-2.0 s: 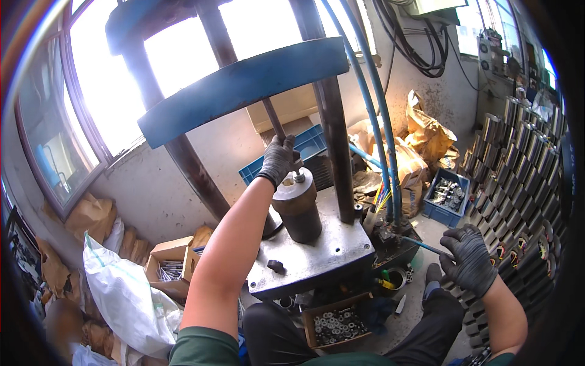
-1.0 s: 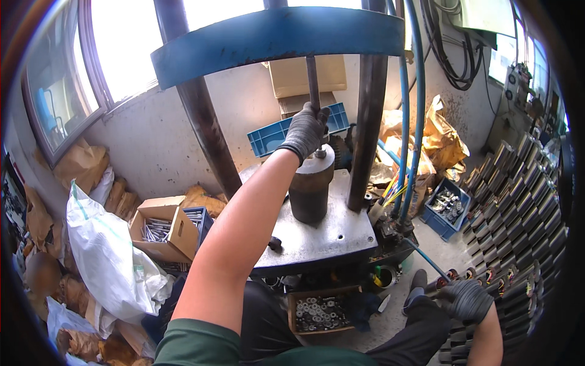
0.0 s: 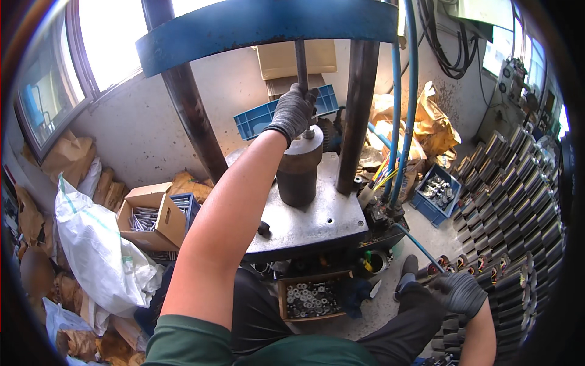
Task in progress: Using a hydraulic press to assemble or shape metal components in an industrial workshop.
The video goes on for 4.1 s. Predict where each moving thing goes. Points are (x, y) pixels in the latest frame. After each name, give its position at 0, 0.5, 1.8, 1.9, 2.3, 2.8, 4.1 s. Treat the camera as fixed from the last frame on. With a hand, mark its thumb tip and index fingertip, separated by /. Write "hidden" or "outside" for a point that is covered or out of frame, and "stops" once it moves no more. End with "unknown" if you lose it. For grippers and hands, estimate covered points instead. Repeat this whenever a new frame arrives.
blue press lever with ball knob: (422, 249) (435, 209) (419, 247) (421, 252) (421, 251) (421, 250) (428, 204)
right hand: (437, 289)/(436, 282) (464, 163)/(469, 146) (434, 291)/(432, 285) (434, 297)/(431, 290) (433, 295)/(431, 287) (433, 292)/(432, 287) (437, 162)/(452, 157)

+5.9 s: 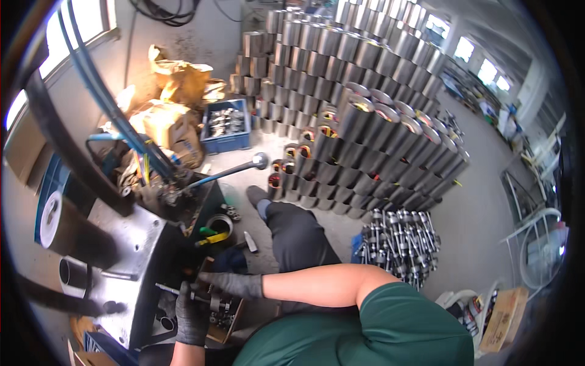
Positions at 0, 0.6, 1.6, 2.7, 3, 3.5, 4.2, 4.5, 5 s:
shaft assembly with rotor and bearings: (203, 299) (225, 257) (404, 261) hidden hidden hidden hidden hidden hidden
left hand: (184, 278)/(196, 282) (206, 287)/(206, 278) (230, 296)/(229, 288) (245, 289)/(239, 277) (203, 275)/(196, 267) (165, 257)/(171, 258) (184, 246)/(187, 247) (179, 250)/(179, 248) (118, 364)/(113, 359)
right hand: (199, 274)/(193, 284) (219, 264)/(217, 268) (403, 254)/(404, 247) (369, 216)/(369, 214) (255, 232)/(247, 226) (227, 307)/(221, 302) (199, 333)/(194, 328) (207, 302)/(201, 294) (232, 230)/(222, 234)

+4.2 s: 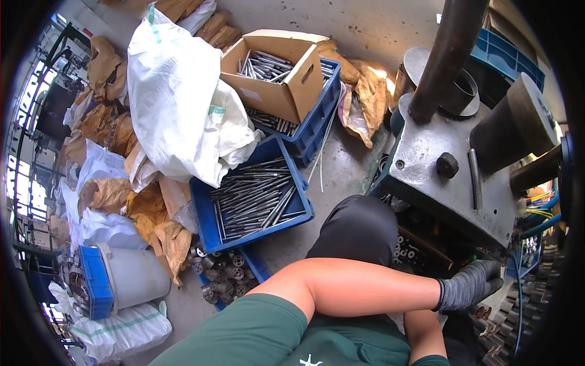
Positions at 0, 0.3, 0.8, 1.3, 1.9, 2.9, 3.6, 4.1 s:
stepped steel shaft: hidden hidden hidden hidden hidden (493, 246) (485, 273) (488, 284)
small metal ring: hidden hidden hidden hidden hidden hidden (499, 268) (491, 281)
left hand: (496, 286)/(493, 285) (494, 279)/(493, 274) (367, 153)/(367, 141) (257, 209)/(256, 207) (259, 169)/(255, 166) (490, 251)/(487, 243) (466, 293)/(466, 282) (468, 297)/(467, 288)
right hand: (387, 253)/(386, 239) (424, 273)/(425, 257) (476, 302)/(476, 293) (475, 299)/(474, 295) (473, 300)/(475, 294) (485, 263)/(481, 266) (499, 273)/(502, 260) (508, 280)/(509, 265)

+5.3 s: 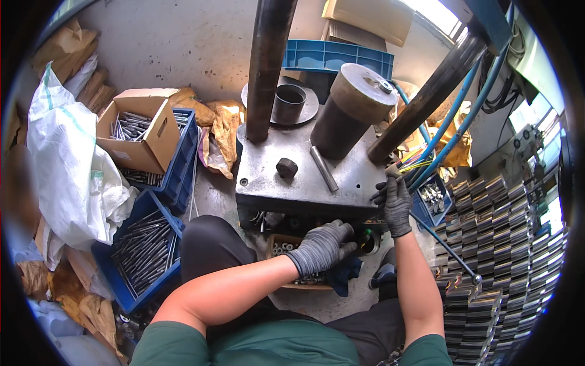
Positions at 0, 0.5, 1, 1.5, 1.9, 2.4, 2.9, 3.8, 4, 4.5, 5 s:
stepped steel shaft: (388, 190) (370, 172) (354, 162) stops
small metal ring: hidden (372, 166) (354, 155) stops
dark cylindrical rotor core: (286, 168) (286, 168) (286, 168) (271, 167) (274, 164) (299, 167) (276, 183) (306, 209) (348, 248) (355, 243) hidden
dark blue cloth: (345, 274) (345, 274) (345, 274) (345, 274) (345, 274) (338, 269) (337, 268) (396, 265) (402, 265) (380, 250) (375, 239)
left hand: (353, 244)/(348, 232) (347, 264)/(345, 251) (343, 249)/(343, 234) (263, 154)/(260, 151) (280, 147)/(276, 143) (304, 172)/(308, 143) (278, 182)/(286, 151) (298, 210)/(301, 200) (342, 249)/(345, 236) (363, 254)/(362, 239) (372, 255)/(372, 245)
right hand: (390, 177)/(385, 177) (364, 169)/(366, 164) (373, 192)/(372, 182) (350, 256)/(345, 248) (358, 257)/(358, 251) (334, 286)/(344, 282) (336, 286)/(340, 284) (410, 252)/(402, 248) (422, 249)/(419, 242) (399, 246)/(397, 238) (370, 244)/(369, 237)

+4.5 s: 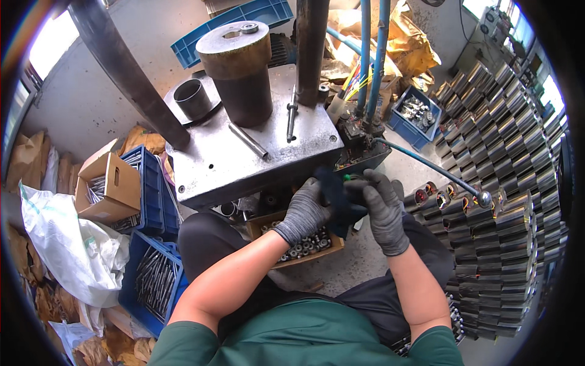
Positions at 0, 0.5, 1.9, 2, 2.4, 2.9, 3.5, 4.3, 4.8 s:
dark cylindrical rotor core: (324, 199) hidden (337, 202) (338, 201) (342, 198) hidden hidden (338, 204) (344, 202)
dark blue cloth: (339, 201) (336, 189) (355, 181) (346, 183) (356, 190) (328, 195) (344, 192) (363, 208) (348, 177)
left hand: (340, 207)/(334, 191) (351, 205)/(346, 193) (345, 209)/(342, 187) (345, 208)/(341, 186) (350, 205)/(345, 188) (333, 201)/(343, 204) (352, 214)/(351, 208) (343, 213)/(341, 191) (342, 205)/(344, 190)
right hand: (369, 187)/(366, 177) (341, 194)/(343, 185) (357, 195)/(362, 177) (347, 197)/(350, 181) (359, 189)/(354, 183) (340, 207)/(340, 180) (355, 186)/(351, 178) (362, 189)/(364, 183) (364, 182)/(343, 176)

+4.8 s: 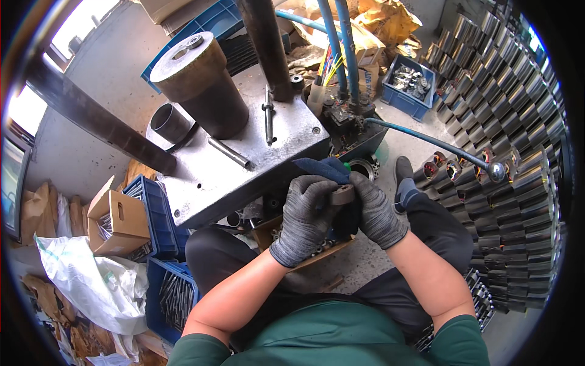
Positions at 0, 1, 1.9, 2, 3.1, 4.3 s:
dark cylindrical rotor core: (343, 195) hidden (324, 194) (325, 193) (353, 226) hidden
dark blue cloth: (329, 174) (308, 194) (350, 201) (352, 193) (347, 183) (330, 184)
left hand: (336, 201)/(333, 186) (345, 203)/(339, 186) (321, 204)/(329, 194) (319, 203)/(326, 192) (354, 239)/(354, 218) (339, 209)/(332, 182)
right hand: (354, 173)/(332, 169) (338, 189)/(336, 178) (351, 190)/(353, 173) (352, 189)/(354, 170) (351, 193)/(352, 178) (344, 190)/(337, 176)

